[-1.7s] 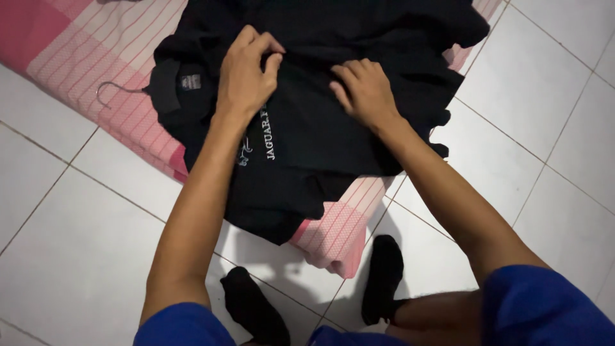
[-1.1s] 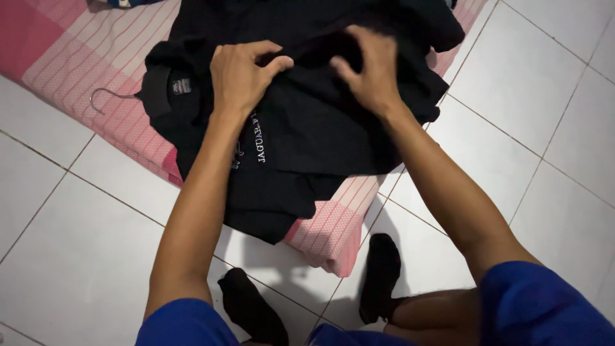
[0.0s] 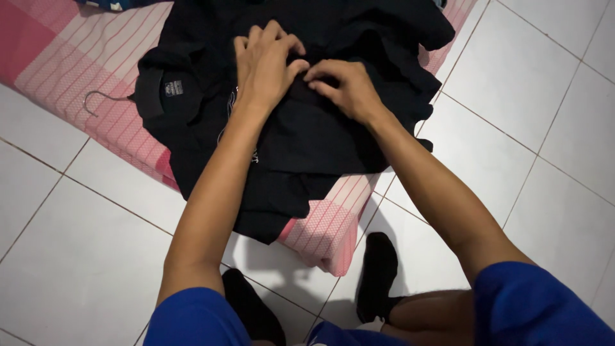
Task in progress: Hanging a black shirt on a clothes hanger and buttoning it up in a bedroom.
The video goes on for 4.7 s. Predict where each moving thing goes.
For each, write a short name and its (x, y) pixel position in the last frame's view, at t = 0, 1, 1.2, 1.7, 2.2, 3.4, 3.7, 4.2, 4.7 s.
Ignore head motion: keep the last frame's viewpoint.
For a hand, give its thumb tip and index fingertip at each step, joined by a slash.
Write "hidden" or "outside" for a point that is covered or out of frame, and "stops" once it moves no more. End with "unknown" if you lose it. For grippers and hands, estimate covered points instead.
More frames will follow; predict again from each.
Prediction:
left hand: (307, 63)/(299, 52) (315, 49)/(312, 48) (314, 49)/(311, 48) (313, 50)/(309, 46) (319, 51)/(314, 46) (311, 48)/(310, 47) (314, 55)/(313, 52) stops
right hand: (311, 87)/(310, 75) (322, 59)/(326, 56) (318, 62)/(324, 58) (316, 62)/(324, 58) (317, 56)/(325, 37) (315, 63)/(320, 51) (319, 58)/(321, 48) (317, 64)/(321, 56) (317, 61)/(326, 52)

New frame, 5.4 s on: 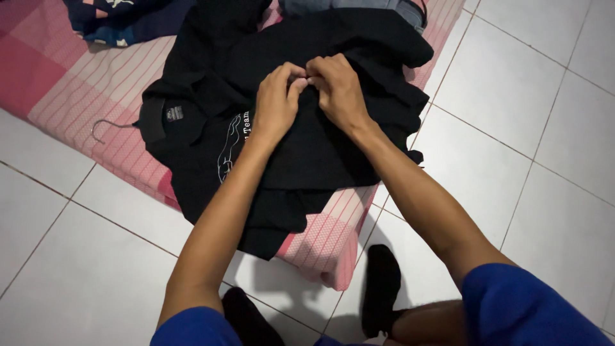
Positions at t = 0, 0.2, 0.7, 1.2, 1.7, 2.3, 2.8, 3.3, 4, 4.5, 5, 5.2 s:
black button-up shirt: (293, 113) (294, 114) (288, 117) (285, 119) (280, 121) (270, 123) stops
left hand: (303, 78)/(301, 75) (303, 74)/(299, 76) (282, 123)/(266, 93) (245, 119)/(238, 103) (247, 91)/(242, 76) (325, 76)/(309, 61) (327, 81)/(326, 74) (346, 76)/(339, 72) (335, 83)/(332, 81) (325, 60)/(331, 61) (338, 78)/(328, 52) (339, 78)/(329, 58)
right hand: (316, 80)/(312, 72) (314, 77)/(311, 70) (351, 81)/(347, 81) (378, 76)/(376, 59) (334, 106)/(336, 97) (339, 97)/(348, 80) (355, 92)/(361, 79) (354, 87)/(357, 82) (388, 58)/(390, 49) (361, 98)/(354, 89) (346, 94)/(346, 82) (350, 85)/(354, 75)

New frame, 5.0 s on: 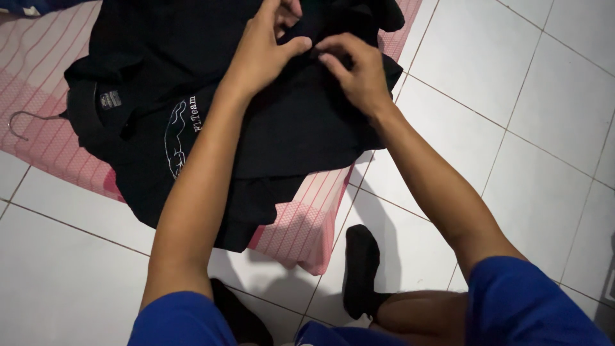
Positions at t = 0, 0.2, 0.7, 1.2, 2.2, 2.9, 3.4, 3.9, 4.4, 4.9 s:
black button-up shirt: (240, 98) (241, 98) (242, 97) (241, 97) (241, 96) (247, 100) (246, 98) (241, 109) (244, 111) (248, 116)
left hand: (309, 42)/(296, 11) (311, 42)/(297, 18) (309, 42)/(302, 22) (309, 34)/(308, 34) (309, 34)/(309, 30) (303, 40)/(299, 30) (304, 37)/(305, 25) (305, 41)/(306, 37) (305, 48)/(304, 49) (310, 58)/(312, 43)
right hand: (319, 61)/(319, 47) (323, 49)/(326, 39) (319, 43)/(325, 36) (317, 48)/(323, 40) (315, 42)/(321, 26) (324, 50)/(321, 43) (327, 43)/(329, 41) (321, 42)/(324, 38) (327, 59)/(319, 45) (328, 59)/(322, 53)

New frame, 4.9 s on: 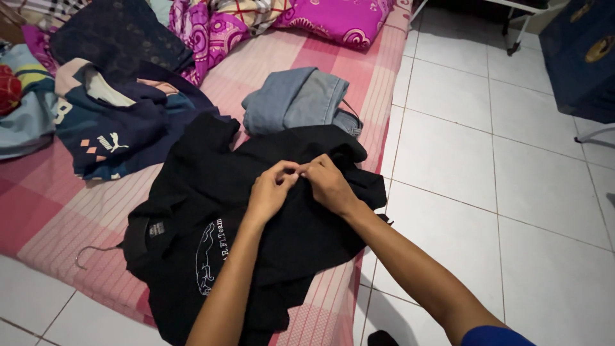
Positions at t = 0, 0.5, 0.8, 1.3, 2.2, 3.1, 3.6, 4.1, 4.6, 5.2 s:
left hand: (295, 176)/(295, 166) (295, 174)/(295, 173) (276, 164)/(276, 166) (285, 182)/(279, 176) (304, 180)/(298, 172) (301, 193)/(305, 189) (290, 199)/(294, 198) (298, 205)/(299, 198) (293, 201)/(293, 186) (302, 172)/(298, 169)
right hand: (307, 175)/(301, 172) (310, 171)/(318, 171) (325, 173)/(325, 168) (331, 155)/(336, 143) (322, 202)/(314, 180) (351, 167)/(346, 163) (336, 204)/(328, 170) (323, 199)/(321, 194) (324, 226)/(317, 216) (324, 188)/(322, 180)

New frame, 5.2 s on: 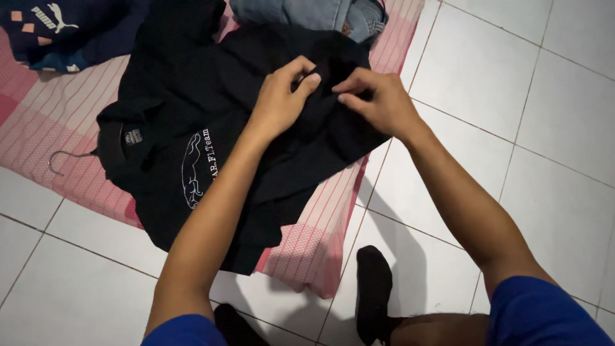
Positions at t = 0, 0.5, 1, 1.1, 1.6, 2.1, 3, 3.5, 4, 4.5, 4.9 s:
black button-up shirt: (244, 129) (245, 127) (242, 127) (242, 127) (245, 127) (246, 127) (247, 127) (252, 129) (247, 135) (249, 134) (257, 130)
black clothes hanger with metal hook: (110, 146) (110, 146) (110, 146) (110, 146) (110, 146) (110, 146) (110, 146) (110, 146) (110, 146) (116, 137) (92, 96)
left hand: (318, 77)/(312, 73) (319, 70)/(321, 76) (322, 74)/(322, 77) (324, 76)/(322, 78) (325, 82)/(322, 87) (324, 93)/(323, 94) (323, 87)/(331, 70) (330, 96)/(335, 77) (337, 99)/(336, 71) (122, 147)/(104, 161) (120, 113)/(71, 90)
right hand: (343, 100)/(341, 91) (340, 88)/(347, 84) (336, 92)/(344, 87) (335, 92)/(344, 87) (333, 97)/(335, 80) (335, 105)/(342, 92) (344, 87)/(349, 79) (344, 87)/(351, 86) (344, 82)/(348, 84) (364, 81)/(353, 70) (323, 103)/(304, 104)

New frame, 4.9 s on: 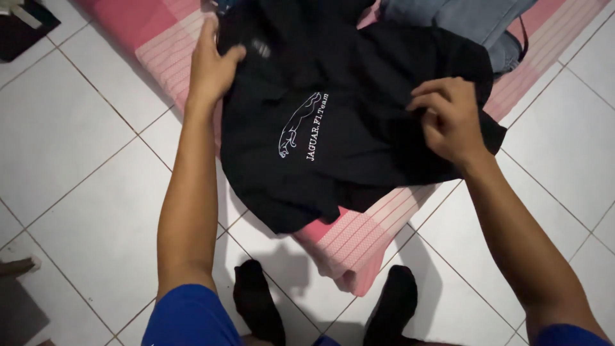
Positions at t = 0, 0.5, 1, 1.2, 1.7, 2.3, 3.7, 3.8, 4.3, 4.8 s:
black button-up shirt: (346, 115) (338, 123) (338, 129) (344, 130) (352, 120) (332, 133) (303, 121) (305, 120) (310, 114) (315, 113)
black clothes hanger with metal hook: (235, 31) outside (395, 27) (420, 18) outside hidden outside (472, 2) outside outside
left hand: (242, 56)/(213, 22) (287, 40)/outside (351, 43)/outside (365, 5)/outside (422, 50)/(404, 14) outside (416, 86)/outside (413, 86)/outside (412, 73)/outside (423, 69)/outside
right hand: (434, 110)/(417, 104) (448, 60)/outside (411, 87)/(446, 16) (425, 83)/(454, 21) (482, 63)/(508, 3) (509, 50)/outside (456, 139)/outside (451, 141)/outside (467, 129)/(494, 34) (497, 117)/outside

